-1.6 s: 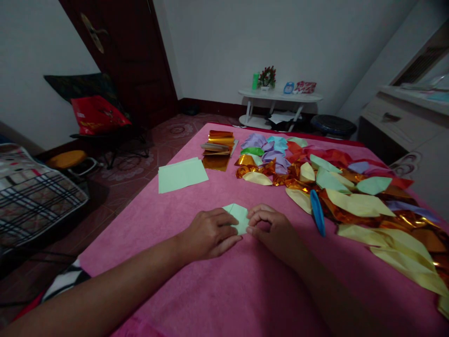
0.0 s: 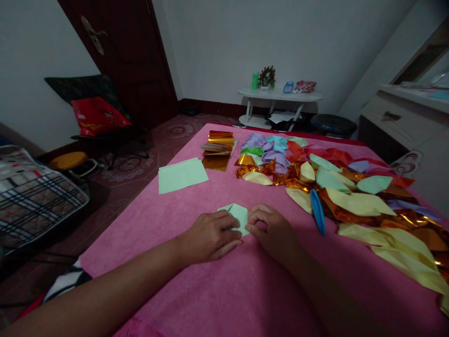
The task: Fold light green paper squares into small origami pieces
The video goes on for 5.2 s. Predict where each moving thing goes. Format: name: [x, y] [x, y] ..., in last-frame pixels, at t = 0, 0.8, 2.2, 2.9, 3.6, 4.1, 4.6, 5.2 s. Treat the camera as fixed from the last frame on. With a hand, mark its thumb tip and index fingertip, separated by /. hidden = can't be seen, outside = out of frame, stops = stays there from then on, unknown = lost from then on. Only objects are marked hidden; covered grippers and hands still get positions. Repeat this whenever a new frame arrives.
left hand: [239, 245]/[240, 238] [231, 226]/[240, 222] [227, 239]/[231, 223] [228, 219]/[229, 221] [229, 213]/[225, 219] [229, 211]/[223, 214] [234, 216]/[228, 211] [235, 216]/[233, 220]
right hand: [250, 225]/[252, 230] [249, 224]/[246, 226] [247, 235]/[246, 228] [249, 220]/[251, 231] [251, 213]/[251, 224] [250, 212]/[256, 223] [244, 219]/[246, 217] [248, 218]/[253, 236]

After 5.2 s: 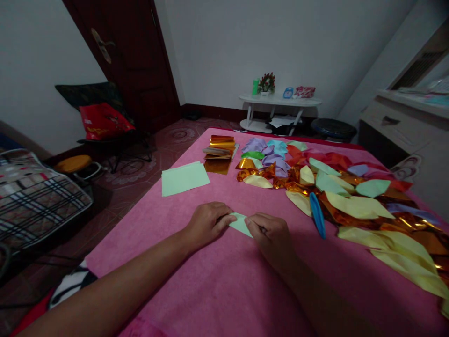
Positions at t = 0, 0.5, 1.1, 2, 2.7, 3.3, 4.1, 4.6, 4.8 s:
folded light green paper: [241, 224] [238, 229] [242, 221] [241, 219] [239, 212] [233, 208] [231, 204] [234, 209] [233, 210]
left hand: [236, 218]/[234, 222] [237, 221]/[236, 225] [232, 215]/[228, 226] [238, 221]/[231, 224] [234, 223]/[224, 233] [233, 212]/[227, 226] [230, 208]/[223, 222] [231, 214]/[228, 226] [231, 213]/[228, 225]
right hand: [248, 220]/[253, 238] [244, 223]/[241, 232] [250, 216]/[250, 227] [250, 223]/[246, 227] [239, 231]/[237, 235] [246, 220]/[241, 198] [242, 222]/[243, 204] [245, 221]/[240, 207] [243, 224]/[236, 213]

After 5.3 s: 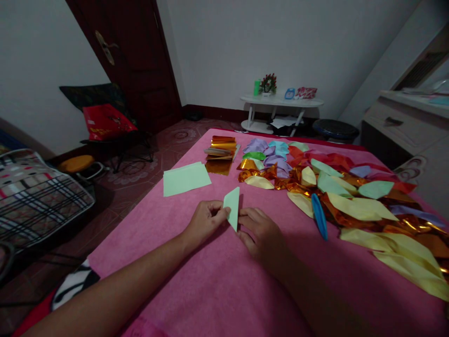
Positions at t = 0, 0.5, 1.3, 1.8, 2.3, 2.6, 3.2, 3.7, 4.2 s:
folded light green paper: [232, 207] [233, 207] [236, 209] [238, 210] [238, 211] [238, 209] [233, 211] [235, 213] [235, 225]
left hand: [230, 209]/[221, 222] [231, 210]/[224, 224] [234, 212]/[226, 226] [235, 214]/[228, 227] [236, 214]/[227, 227] [236, 214]/[227, 227] [240, 224]/[236, 228] [234, 214]/[226, 225] [231, 209]/[228, 211]
right hand: [240, 231]/[233, 226] [240, 230]/[233, 225] [242, 227]/[233, 224] [243, 226]/[234, 226] [242, 227]/[235, 228] [241, 228]/[237, 222] [243, 224]/[241, 228] [245, 224]/[250, 234] [246, 225]/[254, 239]

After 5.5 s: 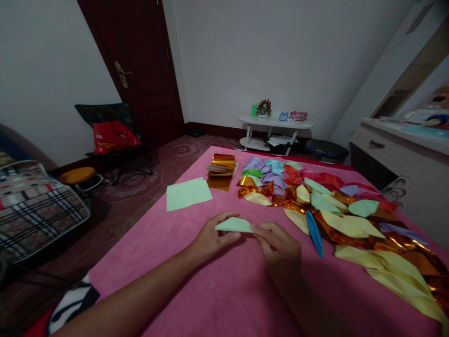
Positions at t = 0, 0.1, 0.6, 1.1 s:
right hand: [258, 233]/[250, 230] [257, 234]/[247, 232] [250, 238]/[244, 233] [253, 236]/[246, 227]

